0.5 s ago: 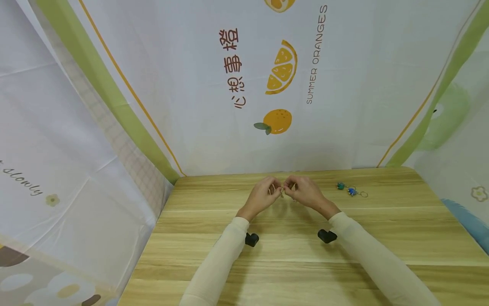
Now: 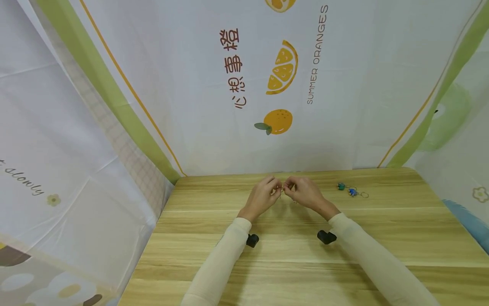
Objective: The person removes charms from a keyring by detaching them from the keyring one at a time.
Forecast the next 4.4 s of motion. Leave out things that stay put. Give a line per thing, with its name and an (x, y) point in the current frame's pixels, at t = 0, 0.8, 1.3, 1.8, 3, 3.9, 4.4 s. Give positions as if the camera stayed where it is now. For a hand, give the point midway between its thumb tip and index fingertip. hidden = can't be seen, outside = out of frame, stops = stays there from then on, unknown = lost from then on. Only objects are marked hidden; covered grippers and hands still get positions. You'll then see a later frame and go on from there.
small silver key: (282, 191) (271, 191) (268, 189) (268, 189) (262, 186) (258, 191) (259, 195)
pale blue and pink figure charm with keyring: hidden (298, 197) (297, 192) (303, 193) (324, 192) (336, 192) (339, 194)
left hand: (277, 189) (267, 184) (265, 183) (264, 184) (257, 182) (253, 188) (250, 192)
right hand: (280, 189) (287, 188) (290, 186) (299, 185) (323, 183) (338, 185) (343, 187)

